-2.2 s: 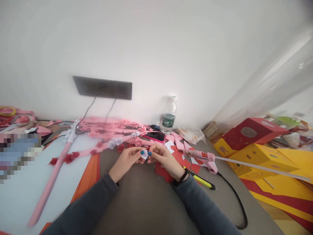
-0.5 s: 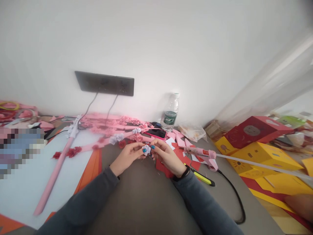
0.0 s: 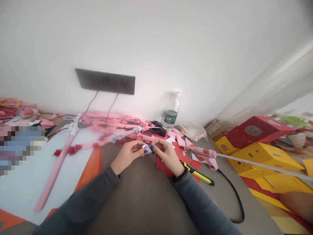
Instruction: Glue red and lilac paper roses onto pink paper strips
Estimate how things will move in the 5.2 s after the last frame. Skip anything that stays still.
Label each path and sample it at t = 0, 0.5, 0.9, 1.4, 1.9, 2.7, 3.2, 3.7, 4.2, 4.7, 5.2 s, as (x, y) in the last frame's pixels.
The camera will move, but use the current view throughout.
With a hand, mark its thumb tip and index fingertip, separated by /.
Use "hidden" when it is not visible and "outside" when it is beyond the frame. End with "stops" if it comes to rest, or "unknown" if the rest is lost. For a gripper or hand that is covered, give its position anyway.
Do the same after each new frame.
left hand: (149, 150)/(148, 147) (150, 155)/(151, 151) (147, 149)/(145, 144) (148, 149)/(146, 145) (150, 151)/(147, 146) (149, 150)/(149, 147) (145, 144)/(144, 143) (146, 146)/(144, 145) (148, 150)/(148, 145) stops

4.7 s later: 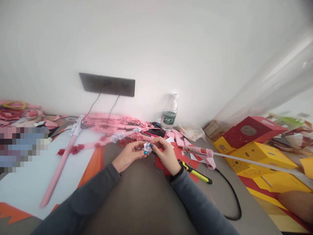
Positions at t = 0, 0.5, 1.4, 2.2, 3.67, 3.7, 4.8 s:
left hand: (149, 152)/(149, 144) (149, 151)/(148, 143) (148, 150)/(149, 144) (146, 145)/(145, 143) (139, 144)/(140, 141) (139, 144)/(141, 140) (148, 162)/(155, 161)
right hand: (150, 144)/(151, 144) (151, 143)/(150, 146) (149, 146)/(148, 149) (154, 141)/(153, 141) (154, 147)/(148, 146) (153, 148)/(147, 147) (161, 145)/(156, 147)

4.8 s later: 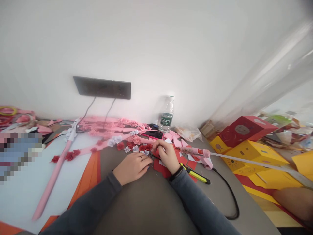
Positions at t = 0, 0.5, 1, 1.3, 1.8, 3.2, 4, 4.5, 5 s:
lilac paper rose: (147, 153) (147, 153) (147, 153) (147, 153) (146, 154) (138, 164) hidden hidden hidden
lilac paper rose: (142, 152) (142, 152) (142, 152) (142, 152) (142, 152) (142, 152) (128, 164) (128, 163) (130, 161)
red paper rose: (149, 148) (149, 148) (149, 148) (149, 148) (149, 148) (149, 148) (149, 148) (149, 148) (141, 160)
left hand: (147, 165)/(153, 164) (149, 163)/(145, 168) (148, 161)/(144, 168) (144, 156)/(148, 157) (142, 151)/(146, 152) (131, 165)/(131, 148) (136, 160)/(136, 148) (135, 159)/(136, 149) (133, 157)/(135, 148)
right hand: (159, 148)/(154, 150) (159, 148)/(154, 151) (159, 149)/(155, 151) (160, 149)/(154, 151) (158, 149)/(153, 151) (146, 159)/(141, 149) (143, 160)/(133, 153) (158, 137)/(155, 132) (147, 155)/(144, 152)

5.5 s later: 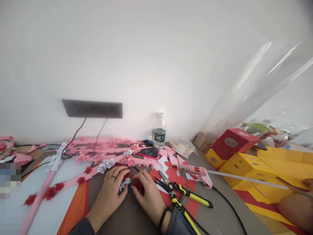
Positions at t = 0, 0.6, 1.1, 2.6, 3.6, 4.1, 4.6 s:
lilac paper rose: (123, 186) (123, 186) (122, 186) (123, 186) (121, 187) (115, 191) (115, 191)
red paper rose: (137, 185) (137, 189) hidden (135, 181) (132, 180) stops
left hand: (122, 182)/(130, 173) (123, 183)/(130, 173) (122, 183)/(128, 173) (125, 182)/(128, 171) (123, 182)/(126, 172) (107, 175)/(113, 167) (103, 184)/(106, 174)
right hand: (136, 188)/(132, 182) (130, 164)/(129, 154) (127, 164)/(122, 157) (136, 184)/(130, 180) (142, 175)/(135, 169) (171, 215)/(163, 211) outside

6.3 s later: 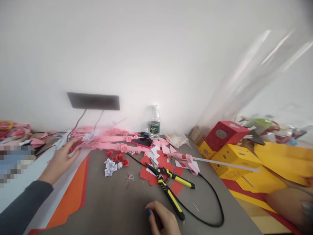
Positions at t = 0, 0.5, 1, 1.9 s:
pink paper strip with roses: (76, 145) (85, 153) (94, 161) (103, 216)
pink paper tube with lilac flowers: hidden hidden (100, 184) (85, 175)
pink hot glue gun: (183, 159) (183, 159) (187, 160) (179, 224)
right hand: (148, 210)/(144, 214) (193, 195)/(184, 193) (188, 165)/(189, 163) outside/(165, 234)

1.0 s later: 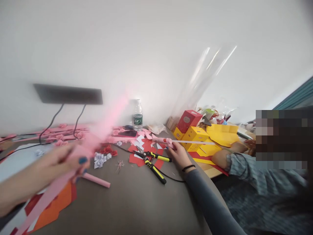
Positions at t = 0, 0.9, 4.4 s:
pink paper strip with roses: (81, 157) (99, 202) hidden
pink paper tube with lilac flowers: (90, 178) (73, 171) hidden
pink hot glue gun: (166, 142) (163, 183) (169, 177)
left hand: (64, 173)/(71, 168) (81, 215)/(102, 184) unknown
right hand: (167, 146)/(167, 145) (158, 194)/(154, 197) (167, 186)/(160, 191)

